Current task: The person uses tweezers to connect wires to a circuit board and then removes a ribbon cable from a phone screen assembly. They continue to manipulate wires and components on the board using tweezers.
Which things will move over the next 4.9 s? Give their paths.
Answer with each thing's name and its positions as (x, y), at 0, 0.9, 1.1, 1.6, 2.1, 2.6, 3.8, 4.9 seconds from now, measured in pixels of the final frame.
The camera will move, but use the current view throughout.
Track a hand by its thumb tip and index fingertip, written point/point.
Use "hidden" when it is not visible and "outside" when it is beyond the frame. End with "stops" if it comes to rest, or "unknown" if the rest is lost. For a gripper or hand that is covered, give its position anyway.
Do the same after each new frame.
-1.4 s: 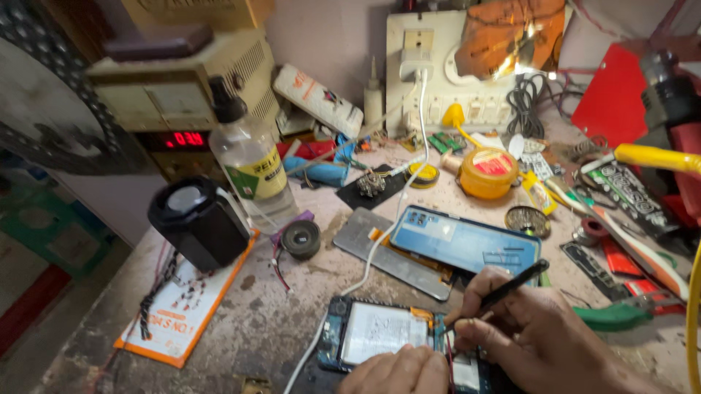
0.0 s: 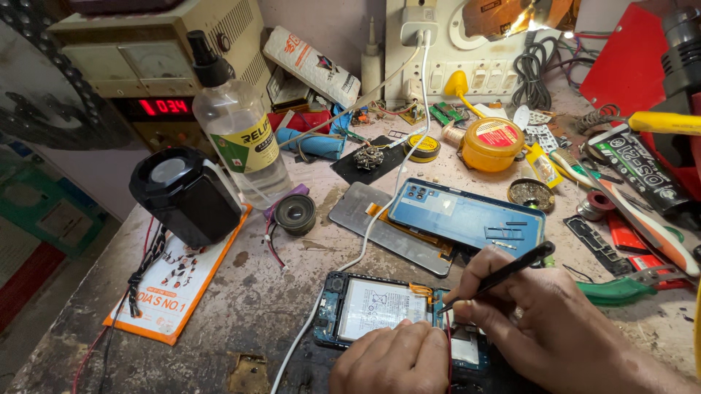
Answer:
black tweezers: (498, 278) (497, 278) (495, 281) (497, 288) (503, 299) (513, 304) stops
red test lead wire: (448, 348) (448, 349) (448, 352) (447, 358) (447, 366) (446, 364) stops
left hand: (444, 341)/(432, 332) (438, 348)/(429, 331) (434, 353)/(428, 332) (436, 354)/(426, 336) (427, 356)/(428, 332) (430, 393)/(427, 337) (394, 285)/(401, 288) (417, 274)/(406, 284)
right hand: (470, 311)/(471, 306) (466, 311)/(470, 308) (468, 312)/(470, 308) (457, 314)/(464, 312) (457, 322)/(464, 303) (462, 323)/(468, 309) (470, 322)/(476, 316) (476, 322)/(480, 318)

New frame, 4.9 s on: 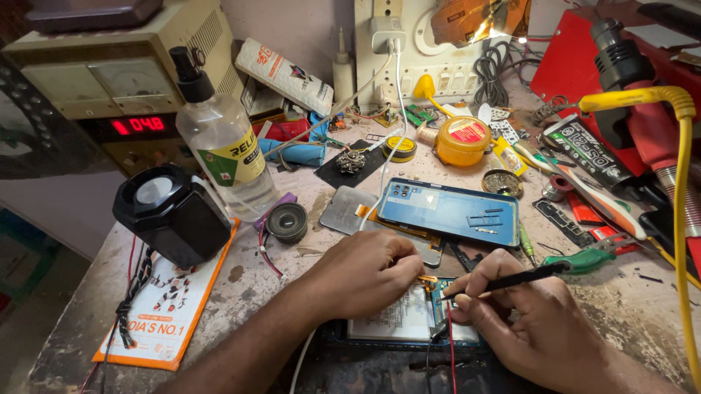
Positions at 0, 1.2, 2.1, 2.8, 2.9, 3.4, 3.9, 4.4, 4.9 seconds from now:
red test lead wire: (451, 340) (451, 335) (451, 336) (451, 318) (451, 312) (451, 320) (450, 329) (452, 336) (451, 340)
left hand: (416, 264)/(405, 276) (426, 283)/(415, 272) (422, 285)/(417, 273) (417, 282)/(416, 271) (416, 280)/(416, 273) (417, 275)/(417, 265) (411, 285)/(414, 277) (399, 301)/(413, 293) (410, 299)/(409, 295)
right hand: (472, 302)/(475, 298) (471, 304)/(475, 296) (468, 306)/(475, 297) (460, 299)/(479, 290) (462, 295)/(480, 291) (459, 291)/(477, 294) (468, 304)/(477, 298) stops

